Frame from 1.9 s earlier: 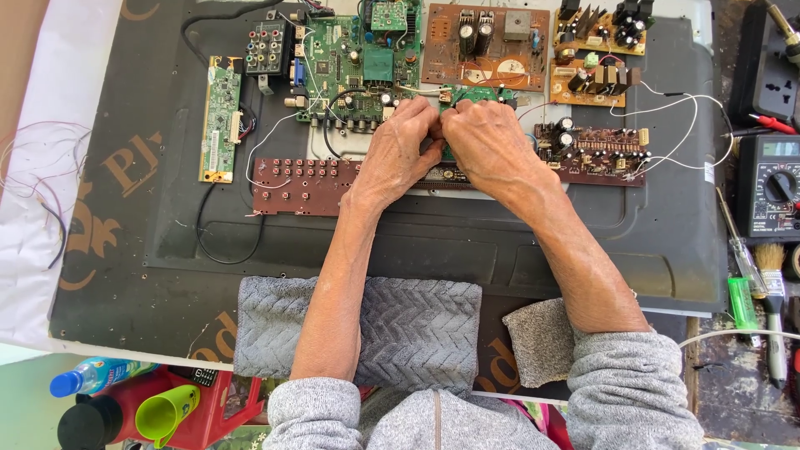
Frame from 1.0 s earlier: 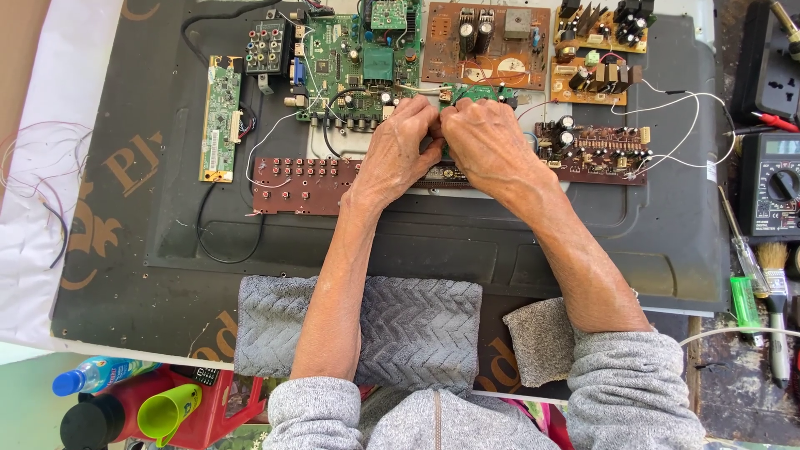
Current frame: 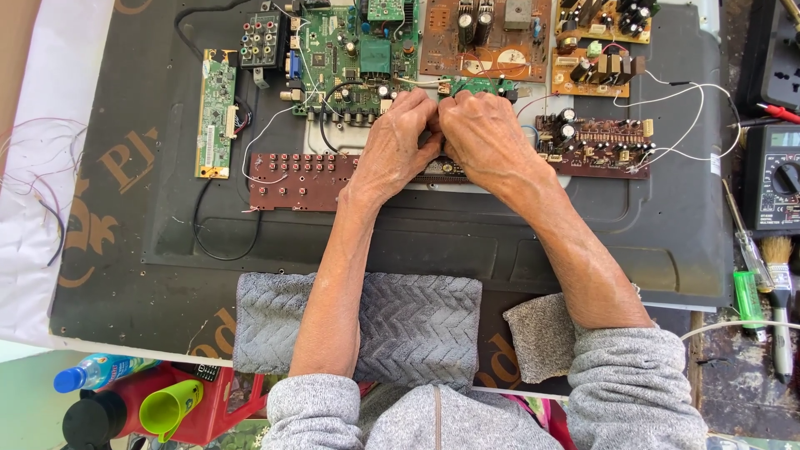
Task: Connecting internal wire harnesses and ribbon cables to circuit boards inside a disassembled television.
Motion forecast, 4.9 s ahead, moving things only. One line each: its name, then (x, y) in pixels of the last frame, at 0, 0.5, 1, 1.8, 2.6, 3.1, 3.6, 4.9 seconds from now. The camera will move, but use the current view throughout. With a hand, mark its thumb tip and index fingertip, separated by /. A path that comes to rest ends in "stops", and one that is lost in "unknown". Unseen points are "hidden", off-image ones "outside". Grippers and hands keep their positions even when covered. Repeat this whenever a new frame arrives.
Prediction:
thin red wire: (531, 101) (531, 101) (530, 102) (501, 76) (495, 71) stops
right hand: (444, 131)/(451, 124) (436, 127)/(452, 125) (454, 126)/(459, 131) (460, 118)/(466, 130) (460, 121)/(467, 132) (459, 131)/(458, 128) (464, 126)/(463, 132) (463, 126)/(463, 131)

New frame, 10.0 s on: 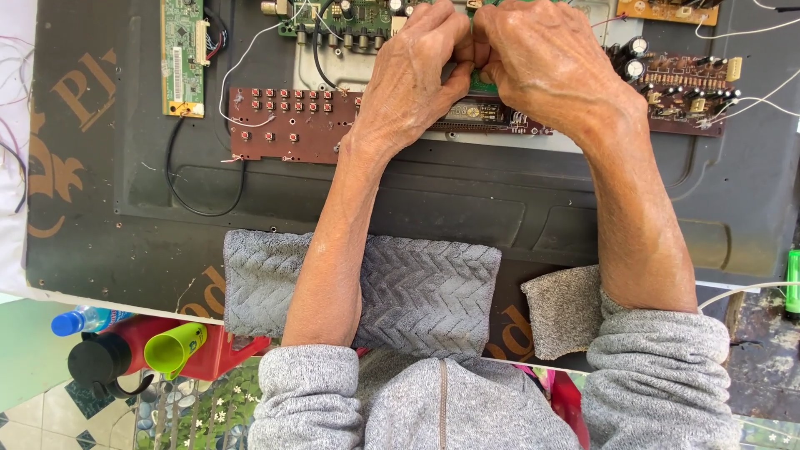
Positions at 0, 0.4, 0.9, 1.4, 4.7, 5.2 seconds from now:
right hand: (491, 50)/(503, 64) (495, 49)/(503, 59) (502, 55)/(498, 53) (506, 55)/(493, 45) (518, 80)/(518, 86) unknown

